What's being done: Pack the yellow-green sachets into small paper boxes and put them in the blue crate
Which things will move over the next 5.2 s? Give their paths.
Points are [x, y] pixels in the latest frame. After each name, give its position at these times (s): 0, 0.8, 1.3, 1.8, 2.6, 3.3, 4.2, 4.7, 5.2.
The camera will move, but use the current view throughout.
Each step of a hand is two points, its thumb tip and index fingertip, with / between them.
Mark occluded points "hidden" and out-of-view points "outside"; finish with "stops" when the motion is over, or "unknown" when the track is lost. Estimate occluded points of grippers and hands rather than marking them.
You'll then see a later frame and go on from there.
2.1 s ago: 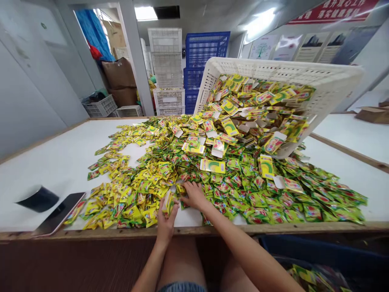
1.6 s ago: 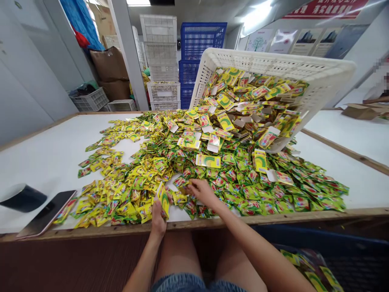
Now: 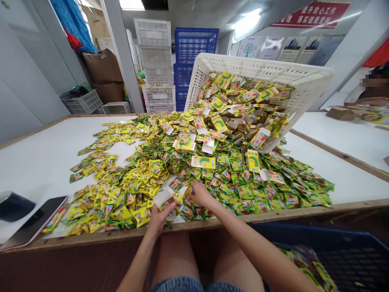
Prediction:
small yellow paper box: [165, 201] [184, 198] [186, 198] [183, 200] [189, 200] [187, 206] [188, 208] hidden hidden
bunch of yellow-green sachets: [188, 192] [199, 189] [190, 187] [182, 193] hidden hidden hidden hidden hidden
left hand: [176, 203]/[176, 199] [192, 203]/[190, 197] [197, 201]/[197, 198] [195, 203]/[191, 198] [194, 203]/[188, 191] [185, 204]/[188, 200] [185, 202]/[186, 199] [185, 201]/[185, 198] [177, 199]/[175, 194]
right hand: [189, 197]/[190, 191] [197, 189]/[197, 183] [193, 188]/[189, 187] [185, 195]/[178, 191] [196, 198]/[199, 191] [191, 202]/[188, 199] [192, 202]/[188, 199] [265, 199]/[267, 202] [208, 168]/[205, 157]

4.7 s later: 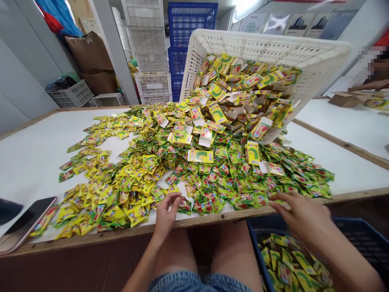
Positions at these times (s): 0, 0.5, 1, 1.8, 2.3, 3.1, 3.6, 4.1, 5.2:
small yellow paper box: [201, 156] [196, 158] [168, 194] [155, 191] [159, 192] [169, 194] [174, 200] [173, 196] [182, 202]
bunch of yellow-green sachets: hidden hidden hidden [172, 173] [175, 176] [184, 185] [181, 188] [177, 186] hidden
left hand: [180, 199]/[181, 195] [171, 197]/[170, 192] [173, 201]/[172, 194] [159, 195]/[159, 187] [162, 195]/[160, 189] [172, 196]/[171, 191] [183, 203]/[181, 198] [177, 199]/[178, 194] [179, 199]/[176, 188]
right hand: [265, 195]/[267, 197] [205, 162]/[201, 151] [172, 210]/[175, 208] [171, 177]/[172, 172] [172, 181]/[174, 175] [178, 190]/[180, 184] [183, 190]/[178, 189] [176, 186]/[175, 184] [187, 193]/[184, 188]

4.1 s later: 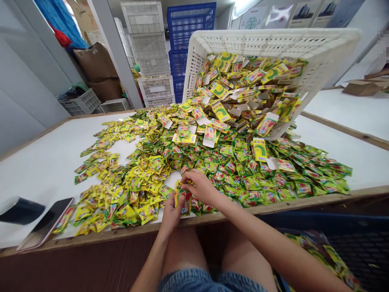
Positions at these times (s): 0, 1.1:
small yellow paper box: [181, 195] [189, 200]
right hand: [183, 185]/[182, 183] [194, 192]/[191, 187]

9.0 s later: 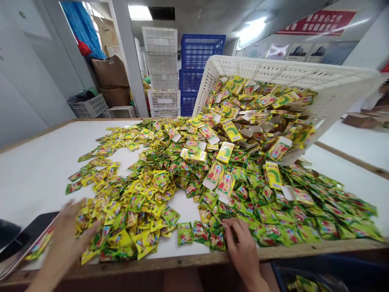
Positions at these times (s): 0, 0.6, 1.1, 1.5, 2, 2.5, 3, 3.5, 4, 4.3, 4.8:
small yellow paper box: [226, 184] [226, 184] [212, 253] [202, 279] [182, 240] [180, 238] [186, 238] [194, 249] [202, 238] [210, 224] [209, 229]
bunch of yellow-green sachets: hidden hidden hidden hidden hidden hidden [207, 215] [222, 221] [240, 219] [225, 218] [221, 220]
left hand: [96, 218]/[86, 198] [191, 223]/[183, 202] [193, 218]/[208, 221] outside/[223, 288] [195, 240]/[196, 230] [193, 238]/[191, 229] [201, 242]/[196, 225] [207, 248]/[202, 224] [221, 237]/[217, 230] [231, 237]/[227, 236] [230, 238]/[227, 233]
right hand: [227, 228]/[224, 223] [237, 205]/[233, 196] [250, 263]/[248, 272] [219, 226]/[216, 228] [209, 208]/[210, 202] [198, 205]/[199, 197] [207, 221]/[210, 212] [230, 216]/[224, 210] [238, 219]/[238, 210] [233, 227]/[225, 223] [224, 225]/[220, 219]

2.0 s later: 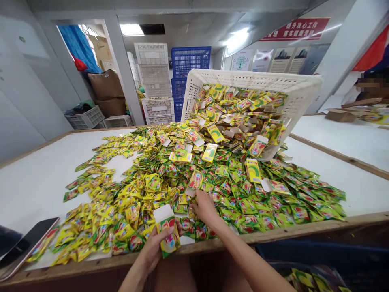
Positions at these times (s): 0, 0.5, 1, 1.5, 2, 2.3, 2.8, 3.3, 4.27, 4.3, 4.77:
small yellow paper box: [168, 232] [167, 231] [172, 230] [177, 238] [186, 230] [194, 217] [193, 222] [195, 221] [194, 227] stops
bunch of yellow-green sachets: hidden hidden [187, 207] [201, 213] [213, 208] [199, 207] [197, 210] hidden hidden hidden hidden
left hand: [175, 228]/[178, 221] [174, 227]/[175, 221] [179, 228]/[178, 217] [182, 231]/[182, 215] [196, 224]/[196, 220] [207, 224]/[205, 224] [206, 225]/[205, 222] [202, 222]/[196, 209] [193, 220]/[195, 217] [193, 220]/[195, 217] [194, 222]/[194, 222]
right hand: [194, 204]/[194, 198] [184, 202]/[185, 194] [187, 213]/[190, 205] [207, 207]/[205, 203] [210, 207]/[212, 201] [206, 214]/[198, 211] [199, 214]/[196, 209] [204, 217]/[202, 213] [198, 219]/[195, 217] [198, 218]/[195, 217] [199, 222]/[196, 220]

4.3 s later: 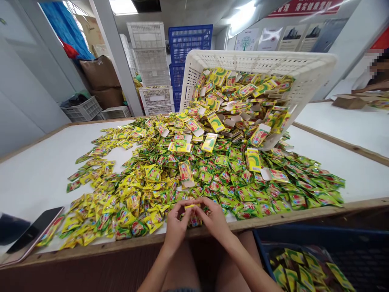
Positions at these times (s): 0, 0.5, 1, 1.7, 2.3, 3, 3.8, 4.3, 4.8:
small yellow paper box: [193, 214] [193, 216] [293, 236] hidden hidden hidden hidden hidden hidden
small yellow paper box: [186, 173] [186, 173] [186, 173] [178, 206] [163, 219] [175, 213] [188, 206] [199, 209] [196, 206]
bunch of yellow-green sachets: hidden hidden hidden hidden hidden [175, 187] [207, 194] [205, 191] [196, 195]
left hand: [192, 208]/[193, 205] [192, 210]/[192, 209] [188, 210]/[188, 205] [189, 214]/[184, 200] [177, 215]/[169, 207] unknown
right hand: [196, 206]/[194, 205] [198, 210]/[194, 207] [281, 218]/[278, 213] [197, 207]/[192, 212] [166, 198]/[172, 181] [172, 192]/[174, 190] [201, 194]/[200, 189] [205, 193]/[201, 191] [198, 199]/[194, 195]

